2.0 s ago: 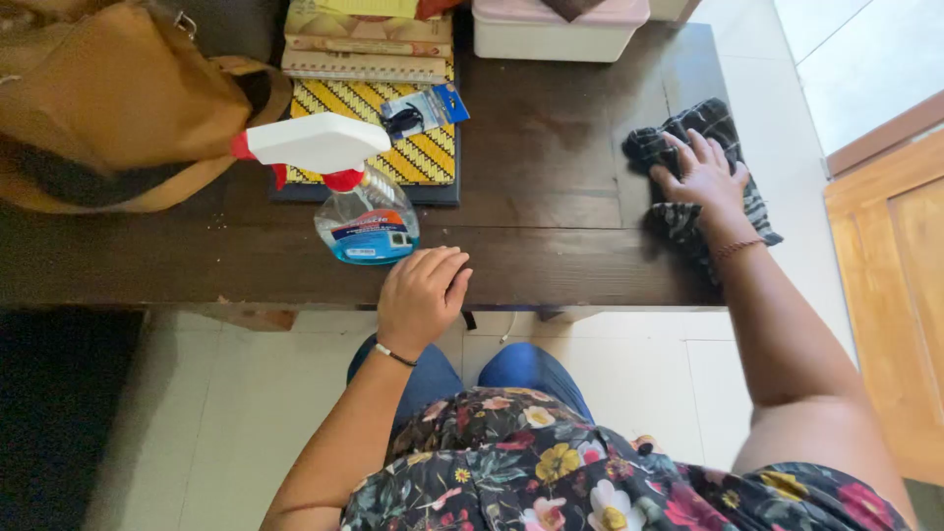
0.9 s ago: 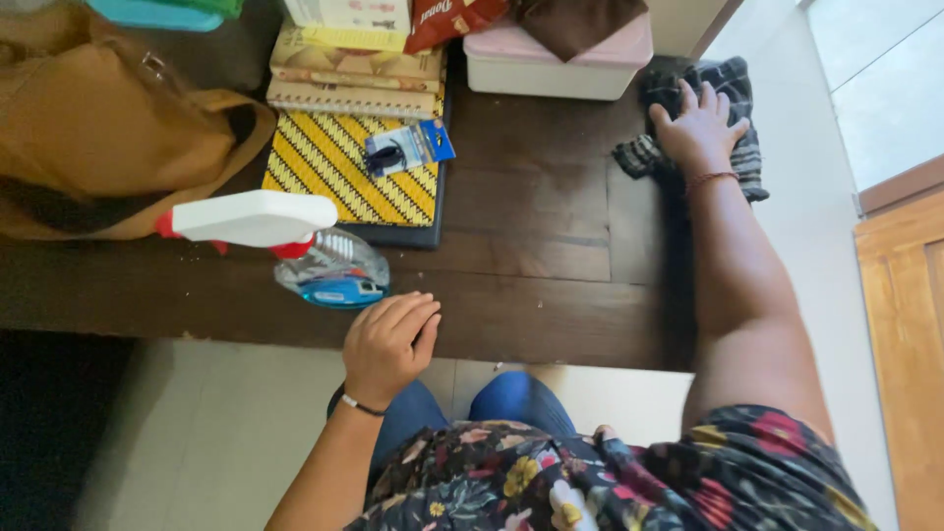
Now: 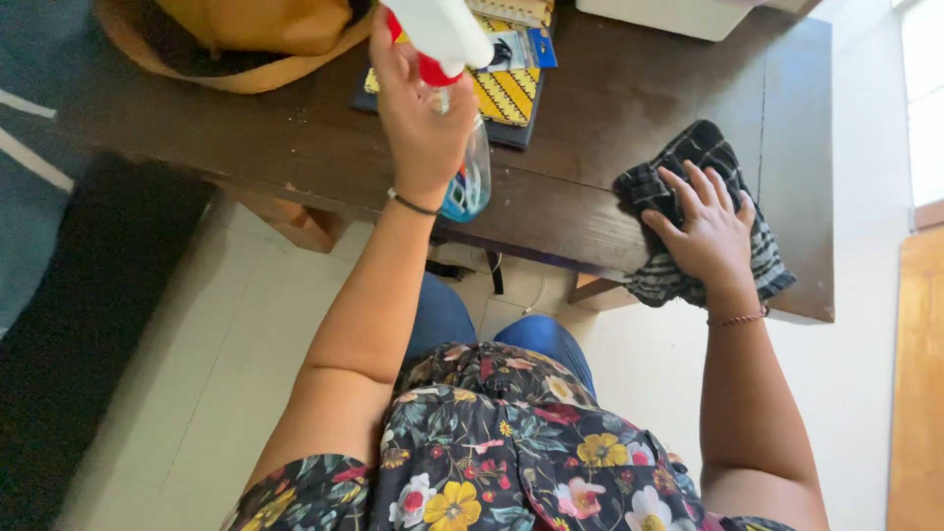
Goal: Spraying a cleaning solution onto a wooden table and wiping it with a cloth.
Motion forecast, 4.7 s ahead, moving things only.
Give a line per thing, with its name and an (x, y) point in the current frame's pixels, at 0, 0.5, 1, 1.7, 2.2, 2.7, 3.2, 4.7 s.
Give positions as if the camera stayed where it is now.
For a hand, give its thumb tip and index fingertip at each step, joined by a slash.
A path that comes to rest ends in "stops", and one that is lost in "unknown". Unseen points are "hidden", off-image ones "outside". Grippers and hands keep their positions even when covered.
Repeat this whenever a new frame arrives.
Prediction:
spray bottle of blue cleaner with white and red trigger: (454, 115) (501, 298) (497, 302) (394, 290) (315, 221) (391, 129) (432, 106) (446, 98)
black and grey plaid cloth: (701, 218) (695, 214) (692, 212) (583, 240) (583, 236) (642, 138) (688, 133) (737, 169)
left hand: (468, 77)/(391, 15) (551, 276)/(568, 240) (537, 271)/(551, 245) (397, 292)/(400, 208) (323, 240)/(191, 169) (396, 93)/(306, 30) (447, 78)/(364, 13) (461, 120)/(385, 28)
right hand: (644, 217)/(665, 170) (635, 216)/(654, 171) (633, 213)/(650, 168) (538, 258)/(529, 211) (519, 277)/(514, 226) (584, 131)/(598, 86) (636, 126)/(644, 82) (666, 172)/(698, 122)

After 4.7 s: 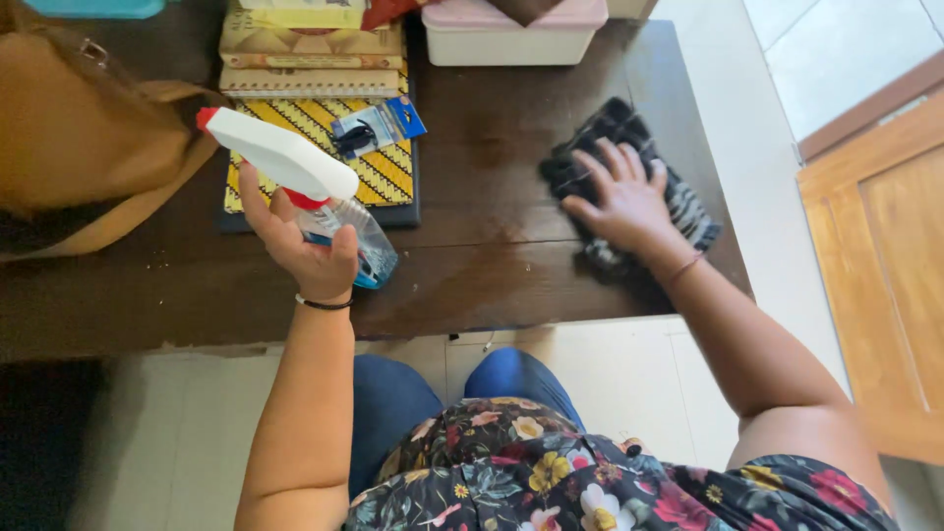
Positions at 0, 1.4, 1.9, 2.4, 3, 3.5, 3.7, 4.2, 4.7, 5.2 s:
spray bottle of blue cleaner with white and red trigger: (327, 217) (335, 224) (412, 195) (515, 124) (503, 146) stops
black and grey plaid cloth: (627, 189) (668, 78) (608, 300) (647, 274) (522, 276) (398, 302) (202, 304) (150, 280) (136, 307) (54, 292)
left hand: (348, 236)/(244, 168) (365, 243)/(237, 182) (440, 226)/(327, 136) (553, 130)/(491, 89) (587, 332)/(574, 260) (386, 321)/(381, 277) (176, 319)/(167, 282) (142, 293)/(124, 252) (155, 316)/(115, 281) (59, 295)/(12, 263)
right hand: (567, 208)/(579, 155) (628, 70)/(650, 40) (571, 333)/(558, 286) (586, 290)/(586, 242) (639, 277)/(557, 233) (604, 288)/(554, 251) (586, 274)/(558, 249) (591, 266)/(574, 246) (579, 267)/(571, 247) (559, 284)/(548, 259)

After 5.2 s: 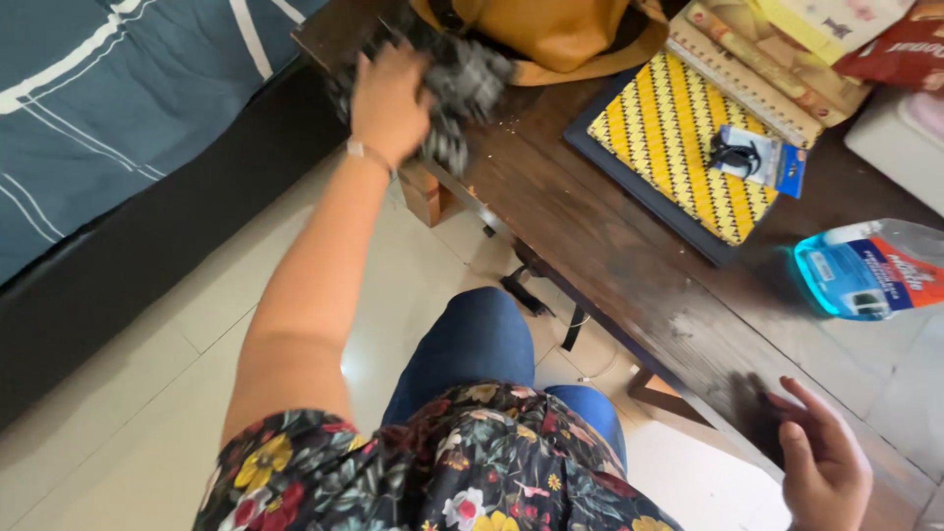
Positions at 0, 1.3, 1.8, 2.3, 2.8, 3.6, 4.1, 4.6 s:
black and grey plaid cloth: (423, 91) (492, 149) (469, 138) (433, 106) (644, 319) (886, 446) outside outside
left hand: (424, 96)/(423, 54) (491, 150)/(501, 114) (469, 154)/(471, 111) (433, 103)/(432, 74) (621, 334)/(655, 293) (806, 290)/(828, 199) (892, 275)/(902, 160) (858, 306)/(906, 189)
right hand: (791, 420)/(797, 390) (767, 420)/(782, 393) (741, 414)/(760, 388) (738, 406)/(753, 378) (749, 409)/(764, 383) (874, 436)/(910, 403) outside outside

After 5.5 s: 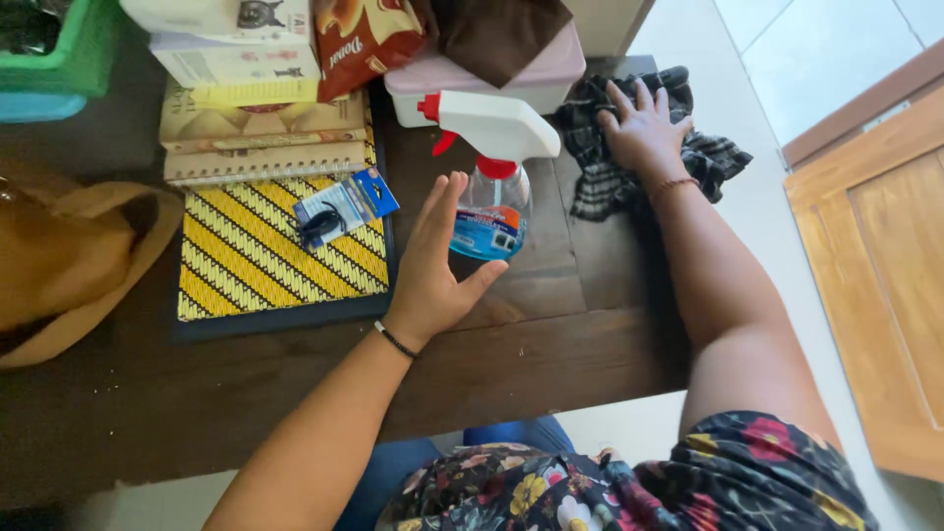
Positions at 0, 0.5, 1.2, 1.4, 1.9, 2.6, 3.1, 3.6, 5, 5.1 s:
spray bottle of blue cleaner with white and red trigger: (493, 189) (493, 189) (493, 189) (493, 189) (493, 189) (493, 189) (493, 189) (493, 189) (465, 293) (463, 365)
black and grey plaid cloth: (643, 143) (644, 182) (635, 158) (651, 103) (649, 194) (664, 148) (653, 133) (652, 332) (650, 199) (645, 196)
left hand: (502, 266)/(455, 176) (508, 261)/(459, 174) (518, 263)/(463, 172) (519, 259)/(468, 167) (515, 257)/(465, 172) (515, 252)/(478, 170) (512, 252)/(486, 174) (517, 258)/(480, 179) (546, 265)/(526, 205) (557, 345)/(549, 287)
right hand: (599, 116)/(611, 83) (598, 167)/(611, 127) (589, 146)/(590, 110) (596, 77)/(603, 49) (603, 186)/(608, 145) (616, 130)/(622, 93) (620, 115)/(639, 78) (590, 344)/(597, 284) (600, 191)/(609, 146) (596, 190)/(606, 142)

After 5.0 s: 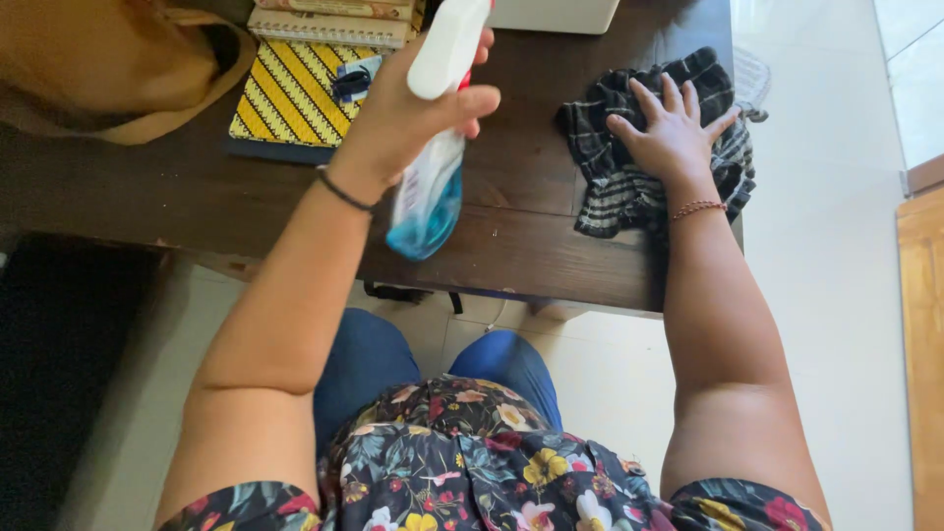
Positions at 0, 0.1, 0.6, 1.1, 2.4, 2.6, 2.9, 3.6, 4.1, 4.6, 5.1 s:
spray bottle of blue cleaner with white and red trigger: (435, 148) (412, 202) (361, 246) (344, 161) (401, 131) (431, 120) (446, 118) (460, 100) stops
black and grey plaid cloth: (661, 145) (657, 141) (655, 135) (659, 142) (642, 241) (655, 271) (651, 277) (659, 279) (694, 156) (699, 59) (626, 180)
left hand: (490, 99)/(489, 43) (475, 165)/(489, 124) (442, 228)/(447, 209) (387, 141)/(392, 68) (435, 123)/(417, 33) (470, 109)/(455, 28) (492, 154)/(474, 25) (471, 149)/(454, 35) (409, 161)/(369, 34) (442, 261)/(389, 173) (434, 227)/(381, 149)
right hand: (610, 123)/(635, 84) (608, 120)/(634, 80) (607, 116)/(631, 75) (599, 127)/(629, 83) (579, 238)/(592, 190) (589, 278)/(608, 228) (598, 276)/(611, 233) (601, 275)/(621, 231) (643, 147)/(653, 102) (663, 41)/(677, 4) (562, 182)/(574, 136)

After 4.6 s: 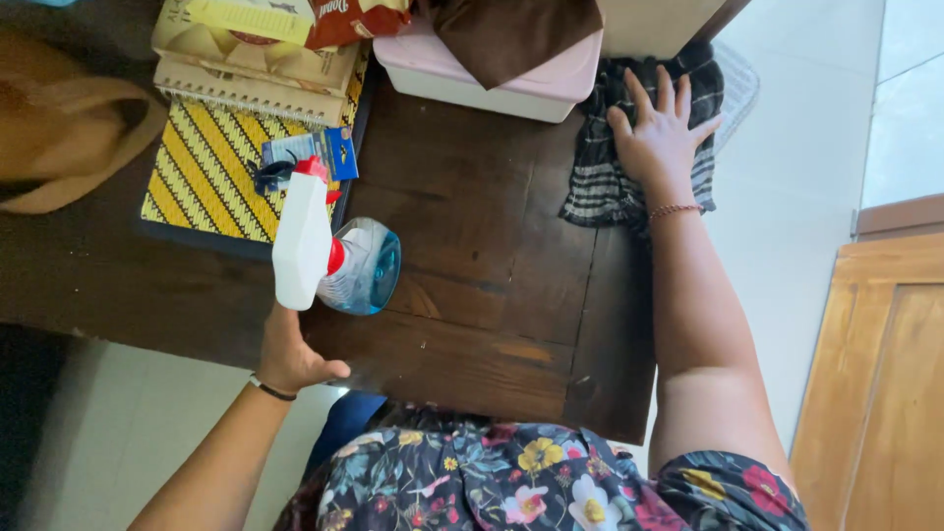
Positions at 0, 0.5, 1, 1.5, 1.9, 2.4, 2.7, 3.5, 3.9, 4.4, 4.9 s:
spray bottle of blue cleaner with white and red trigger: (339, 258) (339, 258) (339, 258) (339, 258) (339, 258) (339, 258) (365, 235) (279, 297) stops
black and grey plaid cloth: (646, 137) (551, 277) (488, 206) (574, 232) (632, 192) (536, 330) (596, 326) (487, 211) (460, 168) (581, 211) (558, 237)
left hand: (351, 369)/(303, 267) (340, 340)/(293, 244) (347, 337)/(294, 244) (344, 340)/(286, 243) (347, 339)/(283, 243) (361, 326)/(287, 229) (408, 239)/(360, 137) (329, 300)/(295, 226) (332, 296)/(297, 222) (319, 297)/(293, 239) (317, 293)/(293, 236)
right hand: (610, 115)/(630, 73) (489, 270)/(504, 222) (432, 185)/(439, 141) (510, 211)/(536, 168) (602, 154)/(632, 121) (479, 334)/(483, 284) (545, 301)/(574, 261) (426, 196)/(428, 151) (402, 146)/(410, 104) (529, 184)/(551, 140) (505, 225)/(513, 179)

